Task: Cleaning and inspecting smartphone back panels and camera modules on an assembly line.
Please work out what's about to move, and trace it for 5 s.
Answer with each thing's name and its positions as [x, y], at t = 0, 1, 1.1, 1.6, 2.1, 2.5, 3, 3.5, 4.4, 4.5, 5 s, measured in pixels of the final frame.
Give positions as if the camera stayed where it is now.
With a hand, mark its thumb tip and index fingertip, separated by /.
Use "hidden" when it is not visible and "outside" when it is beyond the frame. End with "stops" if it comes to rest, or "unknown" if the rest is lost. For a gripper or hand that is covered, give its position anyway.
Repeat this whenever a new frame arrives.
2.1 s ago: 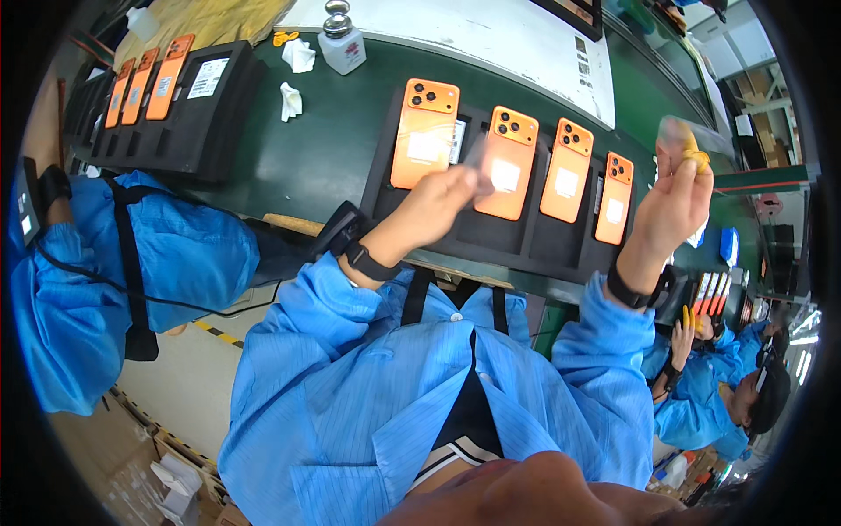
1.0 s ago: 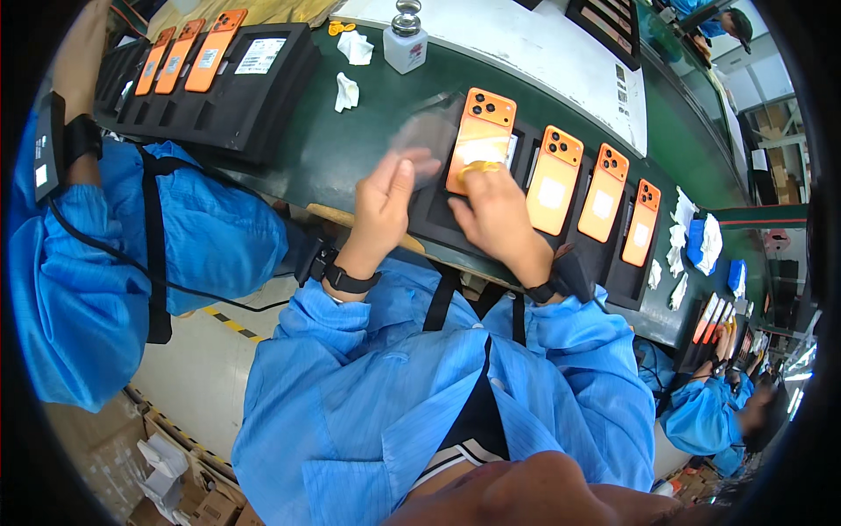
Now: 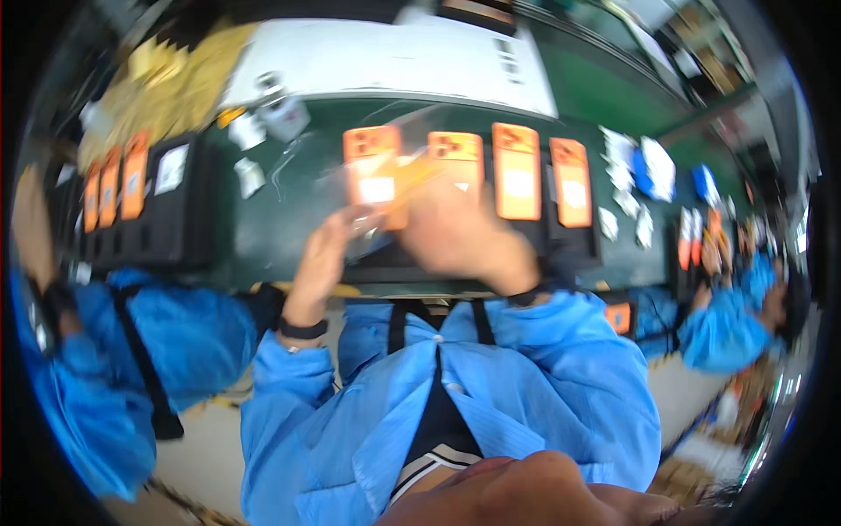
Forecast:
clear plastic films: [381, 184] [253, 282] [255, 275] [279, 280] stops
white cleaning wipe: [607, 224] [607, 224] [607, 224] [590, 227] [532, 259] [510, 260] [431, 193] [404, 187] [296, 82] [280, 84] [314, 76]
left hand: [343, 217]/[365, 209] [251, 273]/[248, 304] [250, 275]/[234, 299] [489, 253]/[493, 248] [517, 246]/[527, 251] [499, 252]/[503, 240] [359, 149]/[345, 136] [298, 94]/[273, 95] [298, 108]/[269, 102] [325, 147]/[302, 135] [438, 276]/[403, 213]
right hand: [414, 224]/[418, 214] [611, 243]/[617, 238] [611, 233]/[619, 228] [591, 235]/[591, 234] [547, 256]/[542, 252] [518, 254]/[508, 247] [434, 199]/[428, 197] [407, 207]/[389, 196] [320, 92]/[299, 85] [308, 92]/[287, 87] [342, 91]/[317, 85]

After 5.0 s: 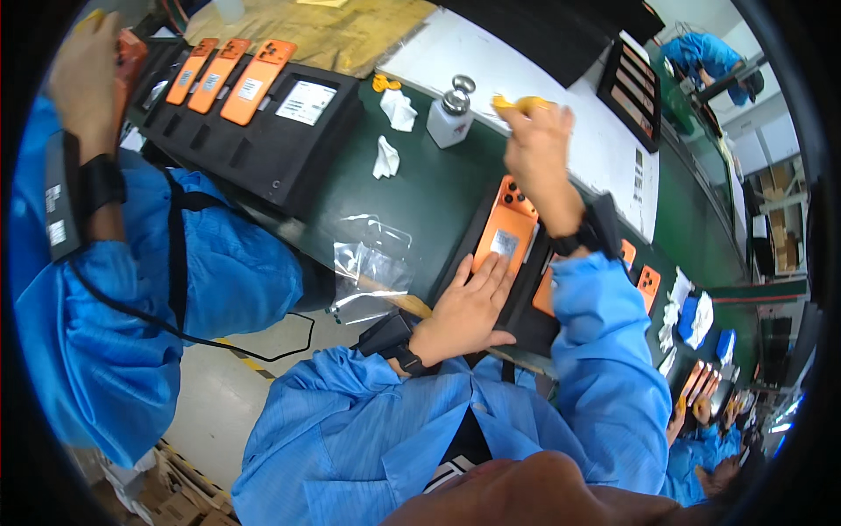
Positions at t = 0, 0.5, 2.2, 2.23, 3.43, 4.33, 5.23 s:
white cleaning wipe: [501, 105] [516, 204] [518, 184] [521, 185] [517, 197] [506, 219] [528, 210]
right hand: [518, 136]/[499, 115] [524, 226]/[515, 207] [535, 218]/[527, 198] [536, 215]/[530, 196] [524, 206]/[521, 199] [512, 226]/[511, 221] [523, 224]/[529, 222]

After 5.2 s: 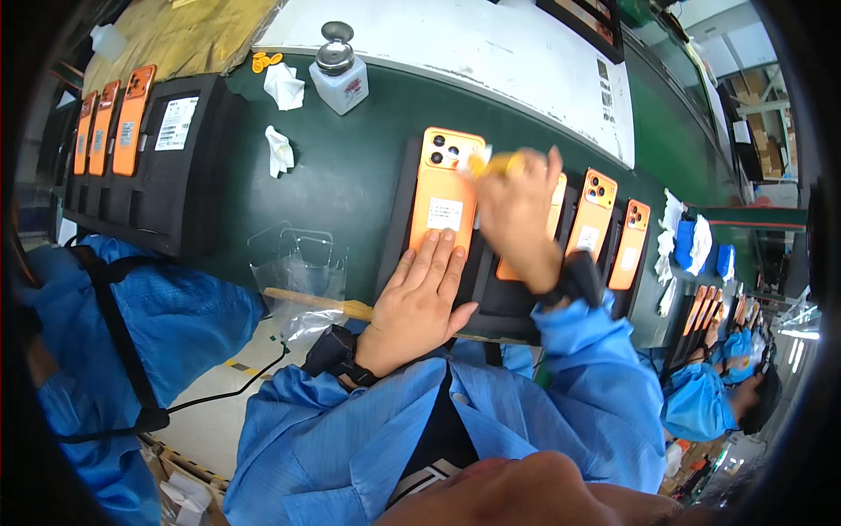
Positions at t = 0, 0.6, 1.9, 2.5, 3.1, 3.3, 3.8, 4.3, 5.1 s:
white cleaning wipe: [470, 160] [533, 163] [544, 186] [522, 202] [590, 190] [577, 202] [592, 169] [606, 189] [576, 203]
left hand: [469, 307]/[460, 253] [519, 327]/[530, 275] [518, 327]/[526, 278] [515, 324]/[524, 277] [559, 329]/[568, 285] [559, 329]/[565, 285] [557, 332]/[560, 291] stops
right hand: [467, 179]/[475, 175] [542, 174]/[547, 170] [534, 201]/[541, 197] [539, 209]/[539, 203] [594, 202]/[595, 199] [586, 210]/[587, 209] [594, 189]/[598, 195] [607, 200]/[612, 205] [581, 216]/[585, 205]

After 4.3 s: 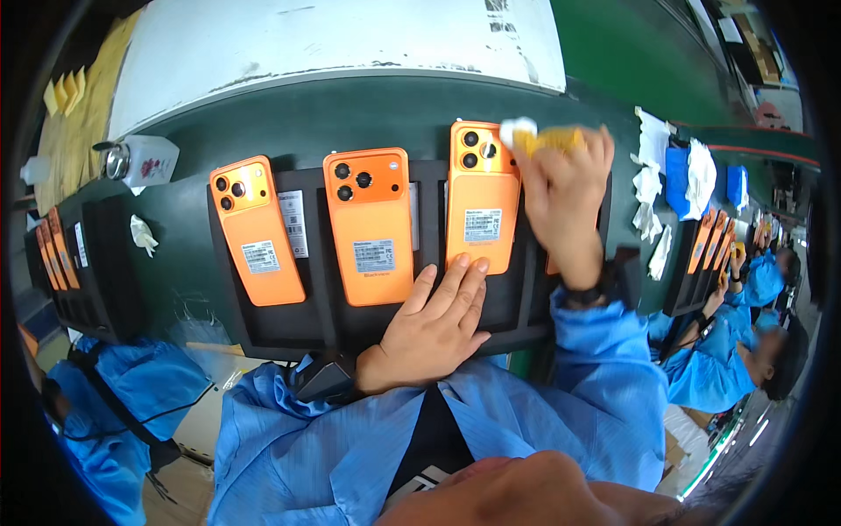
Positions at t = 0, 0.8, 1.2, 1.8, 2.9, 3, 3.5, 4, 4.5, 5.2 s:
white cleaning wipe: [516, 133] [454, 174] [449, 149] [457, 193] [423, 154] [428, 128] [559, 97] [544, 163] [411, 111] [493, 162]
orange smartphone: [482, 200] [482, 200] [482, 200] [482, 200] [482, 200] [482, 200] [482, 200] [482, 200] [464, 225] [476, 226]
left hand: [479, 336]/[478, 286] [481, 332]/[482, 286] [478, 331]/[479, 288] [480, 328]/[482, 285] [475, 323]/[480, 283] [475, 323]/[480, 283] [475, 321]/[482, 282] [475, 310]/[482, 274] stops
right hand: [522, 150]/[532, 154] [473, 188]/[472, 172] [467, 180]/[470, 174] [487, 196]/[489, 192] [451, 158]/[454, 154] [467, 139]/[470, 133] [582, 98]/[573, 89] [557, 155]/[549, 143] [440, 109]/[446, 107] [503, 169]/[507, 166]

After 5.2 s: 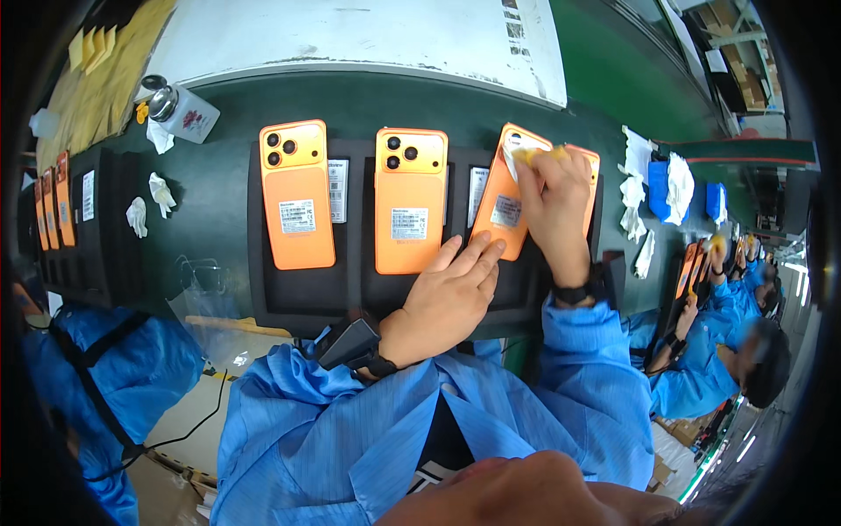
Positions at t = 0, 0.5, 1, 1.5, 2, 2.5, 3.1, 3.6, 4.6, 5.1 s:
white cleaning wipe: [514, 155] [533, 178] [512, 138] [550, 149] [545, 127] [557, 148] [547, 136] [535, 163] stops
orange smartphone: hidden hidden [35, 317] [35, 317] [35, 317] [35, 317] [35, 317] [35, 317] [96, 360] [233, 425]
left hand: [483, 296]/[490, 265] [487, 299]/[494, 271] [486, 280]/[489, 254] [36, 263]/[33, 231] [34, 273]/[25, 245] [331, 269]/[324, 249] [425, 277]/[421, 259] [475, 327]/[471, 315] [141, 336]/[110, 327] [275, 360]/[267, 327]
right hand: [516, 167]/[520, 164] [529, 182]/[532, 181] [527, 152]/[528, 146] [548, 142]/[556, 146] [550, 137]/[558, 137] [555, 147]/[563, 143] [547, 135]/[556, 130] [375, 161]/[376, 116] [159, 285]/[142, 246] [331, 338]/[312, 298]

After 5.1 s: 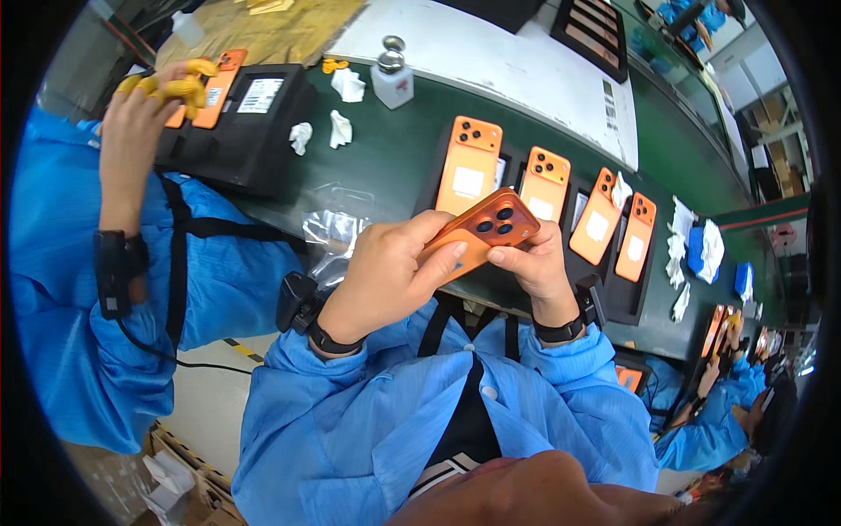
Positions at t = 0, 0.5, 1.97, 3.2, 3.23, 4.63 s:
orange smartphone: [470, 237] [510, 264] [212, 164] hidden hidden hidden
left hand: [462, 245]/[457, 225] [499, 263]/[489, 252] [194, 134]/[202, 121] [569, 289]/[587, 265] stops
right hand: [489, 257]/[489, 222] [515, 279]/[513, 251] [611, 196]/[616, 191] [620, 198]/[619, 196] [618, 198]/[618, 198] [628, 193]/[629, 191]

